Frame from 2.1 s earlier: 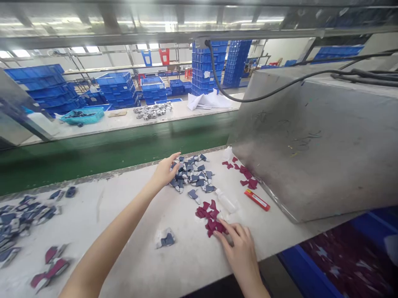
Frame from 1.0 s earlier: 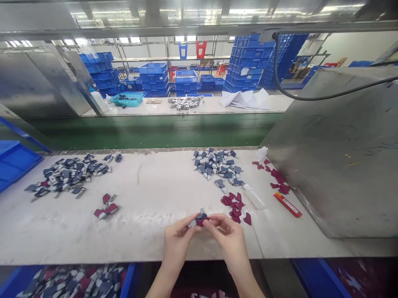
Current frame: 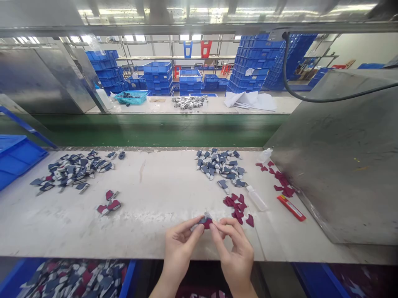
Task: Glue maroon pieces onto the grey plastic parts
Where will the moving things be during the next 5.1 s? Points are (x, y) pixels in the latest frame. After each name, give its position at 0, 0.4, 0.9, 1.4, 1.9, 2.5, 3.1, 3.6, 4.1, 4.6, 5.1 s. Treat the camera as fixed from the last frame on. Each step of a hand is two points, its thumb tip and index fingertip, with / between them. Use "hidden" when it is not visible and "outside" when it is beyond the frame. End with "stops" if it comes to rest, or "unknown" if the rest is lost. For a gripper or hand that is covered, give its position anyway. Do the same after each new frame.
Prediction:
grey plastic shoe-shaped part: (205, 221) (207, 228) (206, 226) (205, 220) (201, 228) (204, 232) (198, 223) (180, 212) (144, 205) stops
maroon piece: (208, 224) (211, 235) (208, 232) (205, 228) (203, 225) (205, 228) (202, 225) (181, 215) (144, 204) stops
translucent glue bottle: (257, 199) (257, 199) (257, 199) (257, 199) (257, 199) (257, 199) (257, 199) (257, 199) (257, 198) (272, 208) (232, 217)
grey plastic shoe-shaped part: (223, 185) (223, 185) (223, 185) (223, 185) (223, 185) (223, 185) (223, 185) (223, 185) (223, 185) (215, 196) (198, 213)
left hand: (204, 225)/(203, 217) (210, 235)/(207, 225) (210, 233)/(206, 224) (202, 231)/(203, 220) (200, 231)/(201, 218) (203, 235)/(204, 224) (199, 224)/(196, 219) (177, 212)/(178, 209) (199, 183)/(209, 182) (212, 196)/(222, 193) (199, 215)/(197, 210)
right hand: (212, 226)/(210, 225) (213, 228)/(208, 225) (210, 227)/(205, 222) (204, 221)/(200, 217) (207, 227)/(205, 224) (204, 231)/(209, 228) (204, 232)/(209, 211) (205, 220)/(201, 205) (252, 201)/(261, 195) (267, 208)/(267, 201) (224, 215)/(225, 215)

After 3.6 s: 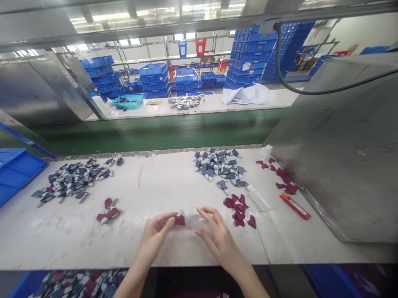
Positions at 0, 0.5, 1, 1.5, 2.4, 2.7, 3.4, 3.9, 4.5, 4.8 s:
grey plastic shoe-shaped part: (178, 218) (143, 211) stops
maroon piece: (180, 221) (143, 211) stops
translucent glue bottle: (258, 199) (259, 199) (275, 209) (232, 221) (227, 222) (228, 224) (221, 223) (221, 225) (232, 226) (232, 225)
grey plastic shoe-shaped part: (222, 185) (222, 185) (214, 199) (198, 217) stops
left hand: (175, 218)/(177, 215) (198, 186)/(208, 184) (211, 200)/(221, 196) (198, 220)/(196, 214) stops
right hand: (203, 225)/(199, 210) (253, 203)/(263, 195) (268, 210)/(269, 202) (223, 220)/(226, 218) (219, 219)/(222, 223) (221, 221)/(224, 227) (213, 222)/(214, 220) (214, 221)/(214, 222) (225, 221)/(225, 224) (225, 220)/(225, 222)

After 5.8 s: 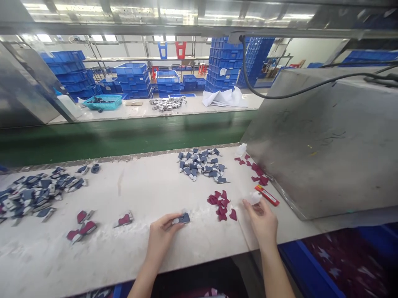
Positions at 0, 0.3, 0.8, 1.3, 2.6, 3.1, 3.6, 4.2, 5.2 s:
grey plastic shoe-shaped part: (183, 219) (180, 216) (182, 221) (183, 223) (182, 235) (181, 238) (183, 228) (180, 241) (175, 224)
maroon piece: (222, 216) (222, 216) (210, 211) (185, 225) (188, 237) (187, 242) (181, 235) (180, 235) (180, 225)
left hand: (181, 223)/(181, 216) (180, 222)/(178, 215) (185, 226)/(180, 218) (186, 231)/(182, 219) (186, 237)/(174, 212) (186, 241)/(174, 216) (187, 242)/(183, 226) (183, 242)/(188, 228) (178, 227)/(174, 216)
right hand: (244, 199)/(252, 195) (228, 211)/(245, 206) (212, 214)/(209, 212) (189, 226)/(188, 225) (189, 232)/(185, 230) (188, 237)/(185, 228) (185, 228)/(182, 220) (186, 234)/(181, 240) (185, 227)/(179, 219)

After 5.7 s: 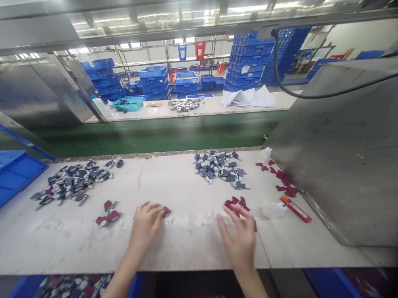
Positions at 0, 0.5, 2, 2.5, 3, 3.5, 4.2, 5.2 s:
translucent glue bottle: (275, 211) (271, 210) (230, 224) (229, 223) (233, 225) (233, 227) (226, 224) (222, 208)
grey plastic shoe-shaped part: (165, 212) (160, 201) stops
maroon piece: (165, 211) (160, 200) stops
left hand: (162, 209)/(164, 208) (208, 171)/(213, 163) (197, 218)/(198, 218) (196, 219)/(197, 218) (196, 220)/(196, 219) (197, 220)/(197, 219) (198, 221)/(198, 219) (188, 175)/(188, 172)
right hand: (220, 217)/(222, 207) (252, 209)/(259, 200) (220, 218)/(219, 216) (220, 218)/(219, 215) (224, 219)/(222, 217) (223, 222)/(221, 221) (216, 220)/(215, 218) (218, 209)/(227, 203)

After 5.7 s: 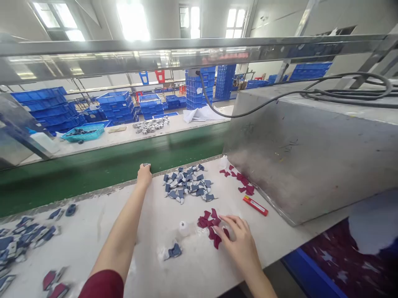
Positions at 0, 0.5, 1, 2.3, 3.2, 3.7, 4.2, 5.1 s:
grey plastic shoe-shaped part: (173, 252) (173, 252) (178, 257) (178, 272) (178, 284) (179, 276) (175, 271) (178, 291)
maroon piece: hidden hidden (192, 257) (184, 276) (184, 291) (182, 283) (179, 280) (175, 286)
grey plastic shoe-shaped part: (147, 166) (156, 200) stops
left hand: (156, 169)/(153, 166) (161, 219)/(161, 212) (172, 263)/(174, 255) (178, 286)/(173, 275) outside/(173, 286) (174, 296)/(174, 291) (172, 290)/(173, 290) (170, 294)/(177, 286)
right hand: (213, 226)/(215, 218) (219, 223)/(215, 217) (193, 262)/(195, 251) (183, 277)/(180, 259) (183, 285)/(178, 271) (180, 281)/(175, 267) (176, 271)/(171, 266) (178, 288)/(173, 292)

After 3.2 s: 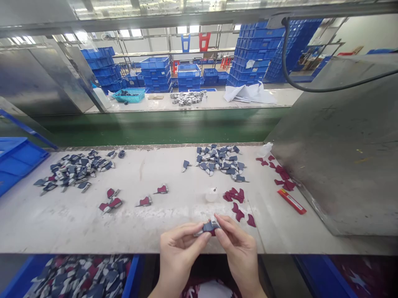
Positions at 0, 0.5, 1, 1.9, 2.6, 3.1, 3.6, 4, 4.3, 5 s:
translucent glue bottle: (212, 195) (212, 195) (212, 195) (212, 195) (212, 195) (212, 195) (231, 214) (225, 216) stops
grey plastic shoe-shaped part: (209, 227) (209, 223) (204, 219) (206, 233) (189, 218) (169, 206) (151, 196) stops
maroon piece: (213, 233) (211, 229) (207, 225) (204, 228) (191, 221) (169, 207) (151, 195) stops
grey plastic shoe-shaped part: (186, 165) (186, 165) (186, 165) (186, 165) (186, 165) (186, 165) (195, 192) (198, 207) stops
left hand: (211, 234)/(206, 226) (206, 233)/(207, 230) (203, 229)/(205, 229) (202, 231)/(208, 228) (189, 224)/(188, 215) (170, 179)/(169, 174) (191, 188)/(194, 190) (195, 210)/(198, 206) stops
right hand: (215, 229)/(212, 218) (213, 225)/(208, 215) (209, 218)/(203, 214) (209, 229)/(206, 230) (195, 223)/(190, 212) (205, 209)/(204, 201) (219, 213)/(224, 202) (216, 211)/(217, 206) stops

